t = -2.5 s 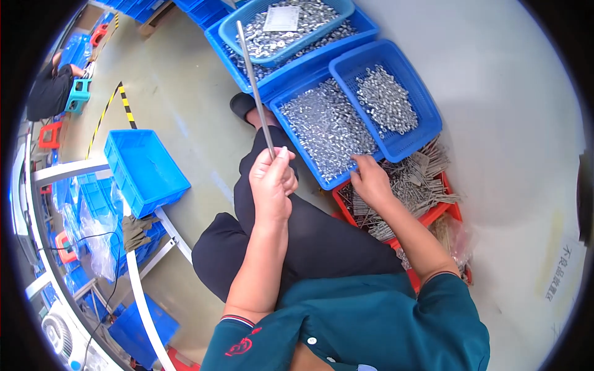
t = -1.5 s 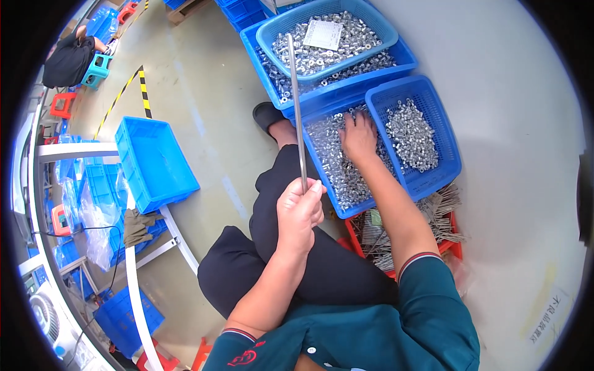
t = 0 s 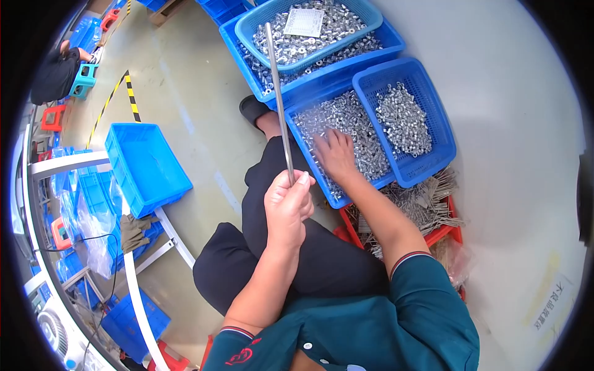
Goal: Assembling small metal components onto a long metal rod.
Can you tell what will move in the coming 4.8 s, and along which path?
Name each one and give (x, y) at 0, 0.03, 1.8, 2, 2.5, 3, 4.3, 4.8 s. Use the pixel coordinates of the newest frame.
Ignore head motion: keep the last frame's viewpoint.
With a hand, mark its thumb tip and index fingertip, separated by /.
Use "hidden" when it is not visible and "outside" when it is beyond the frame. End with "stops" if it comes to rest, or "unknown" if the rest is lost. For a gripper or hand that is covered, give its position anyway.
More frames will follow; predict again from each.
long metal rod: (280, 107) (279, 107) (282, 108) (284, 107) (288, 105) (269, 183) (323, 210) (322, 182)
handful of small metal nuts: hidden hidden (344, 141) (348, 143) (350, 142) (352, 138) (380, 139) (376, 126)
left hand: (303, 176)/(308, 181) (303, 176)/(308, 181) (302, 173)/(308, 179) (303, 171)/(309, 179) (302, 174)/(308, 182) (284, 260)/(292, 264) (292, 271)/(301, 281) (292, 244)/(300, 258)
right hand: (318, 150)/(318, 134) (319, 152)/(318, 137) (334, 130)/(334, 134) (350, 128)/(338, 131) (353, 128)/(341, 128) (352, 118)/(346, 119) (383, 103)/(362, 105) (377, 91)/(353, 95)

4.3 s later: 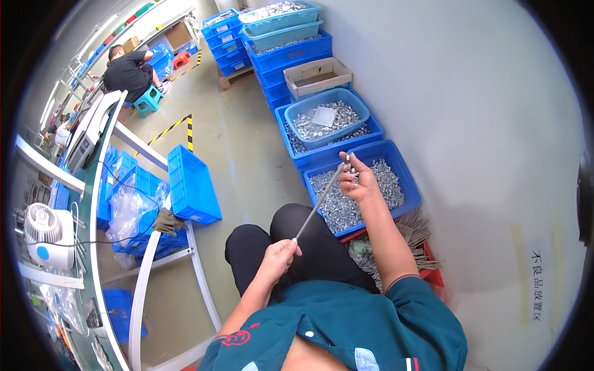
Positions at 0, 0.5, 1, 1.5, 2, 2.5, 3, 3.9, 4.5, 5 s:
long metal rod: (318, 202) (320, 191) (320, 190) (324, 167) (320, 170) (314, 202) (314, 202) (316, 202) (318, 177) (310, 180)
left hand: (294, 241)/(298, 254) (297, 225)/(300, 239) (298, 225)/(300, 240) (310, 204)/(312, 219) (300, 210)/(303, 225) (291, 237)/(290, 252) (291, 238)/(289, 253) (293, 235)/(291, 250) (296, 219)/(298, 233) (288, 223)/(291, 236)
right hand: (354, 154)/(343, 155) (351, 149)/(340, 151) (347, 150)/(339, 149) (339, 158)/(330, 159) (346, 159)/(343, 163) (347, 155)/(341, 159) (344, 163)/(338, 166) (347, 160)/(339, 163) (341, 164)/(333, 165) (346, 163)/(340, 167)

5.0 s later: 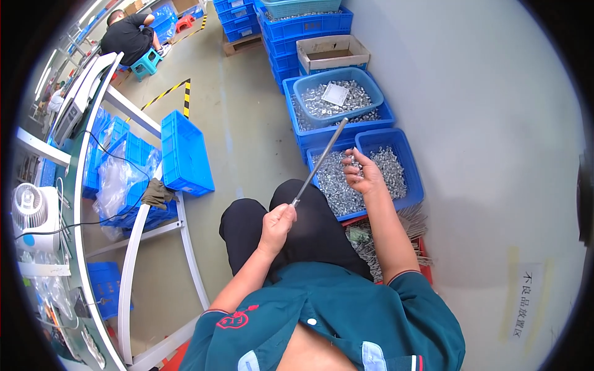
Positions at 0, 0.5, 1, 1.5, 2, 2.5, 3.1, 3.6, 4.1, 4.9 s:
long metal rod: (318, 163) (315, 181) (321, 187) (321, 183) (324, 163) (322, 169) (319, 185) (320, 182) (323, 170) (316, 179)
left hand: (291, 208)/(292, 222) (289, 218)/(284, 231) (291, 219)/(285, 232) (289, 212)/(282, 224) (297, 205)/(298, 220) (293, 208)/(291, 223) (287, 217)/(279, 229) (289, 213)/(284, 223) (294, 208)/(294, 222) (288, 216)/(284, 230)

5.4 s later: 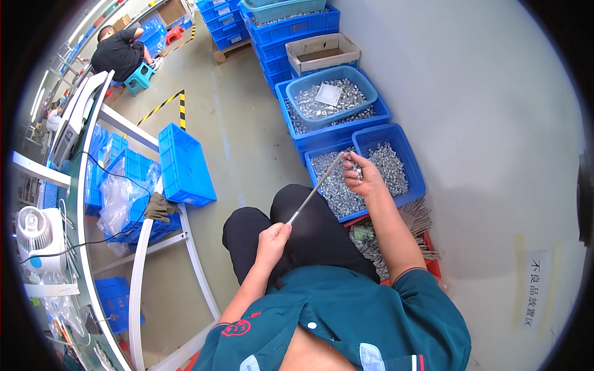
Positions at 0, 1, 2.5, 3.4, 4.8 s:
long metal rod: (315, 189) (318, 188) (317, 189) (320, 157) (315, 191)
left hand: (289, 225)/(286, 239) (293, 221)/(291, 234) (290, 224)/(286, 237) (297, 201)/(298, 217) (287, 227)/(283, 241)
right hand: (353, 153)/(345, 156) (348, 145)/(341, 151) (348, 146)/(338, 159) (341, 157)/(330, 163) (354, 150)/(346, 149)

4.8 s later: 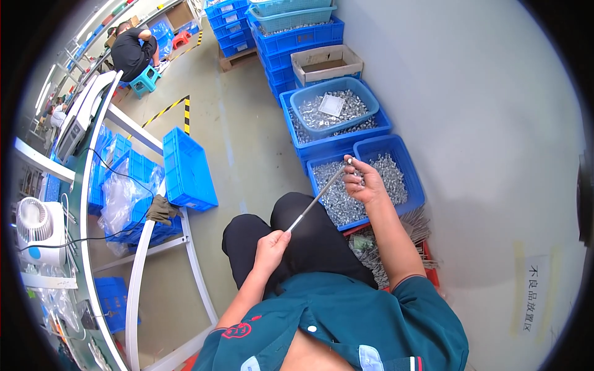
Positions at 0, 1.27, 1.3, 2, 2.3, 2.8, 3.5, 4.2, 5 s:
long metal rod: (316, 198) (316, 191) (315, 193) (318, 197) (326, 194) (331, 165) (318, 198) (321, 197) (328, 181)
handful of small metal nuts: (358, 176) (355, 177) (356, 177) (357, 175) (361, 172) (347, 185) (355, 175) (354, 175) (339, 188)
left hand: (289, 233)/(283, 247) (290, 226)/(289, 239) (289, 228)/(288, 241) (290, 231)/(287, 243) (301, 225)/(298, 241) (308, 201)/(307, 219) (290, 233)/(287, 247) (294, 230)/(291, 245) (305, 214)/(303, 230)
right hand: (355, 159)/(348, 158) (352, 162)/(344, 164) (353, 160)/(345, 164) (348, 158)/(344, 162) (354, 153)/(347, 157) (342, 169)/(331, 174) (355, 157)/(347, 165) (351, 151)/(341, 165) (330, 171)/(322, 180)

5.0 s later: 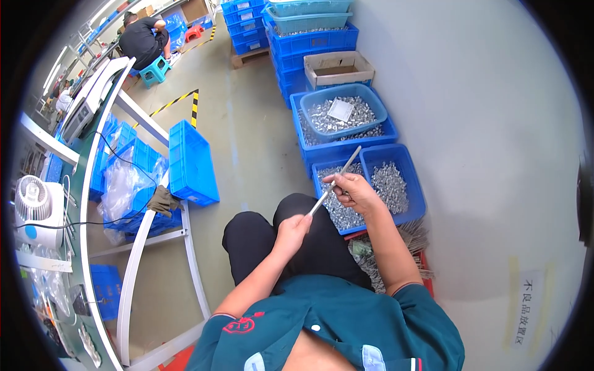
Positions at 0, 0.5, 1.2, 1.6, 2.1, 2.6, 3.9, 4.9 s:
long metal rod: (333, 184) (325, 184) (324, 203) (323, 202) (324, 201) (325, 182) (320, 205) (318, 191)
handful of small metal nuts: (344, 191) (355, 192) (356, 181) (356, 181) (361, 185) (354, 194) (359, 187) (358, 188)
left hand: (309, 215)/(305, 230) (299, 220)/(297, 236) (295, 235)/(291, 249) (295, 234)/(291, 248) (296, 233)/(293, 247) (300, 218)/(297, 233) (293, 237)/(289, 251) (293, 226)/(290, 241)
right hand: (337, 174)/(328, 182) (353, 177)/(345, 181) (359, 161)/(346, 162) (358, 161)/(347, 161) (357, 165)/(349, 163) (349, 177)/(341, 180) (358, 170)/(350, 169) (353, 175)/(344, 174)

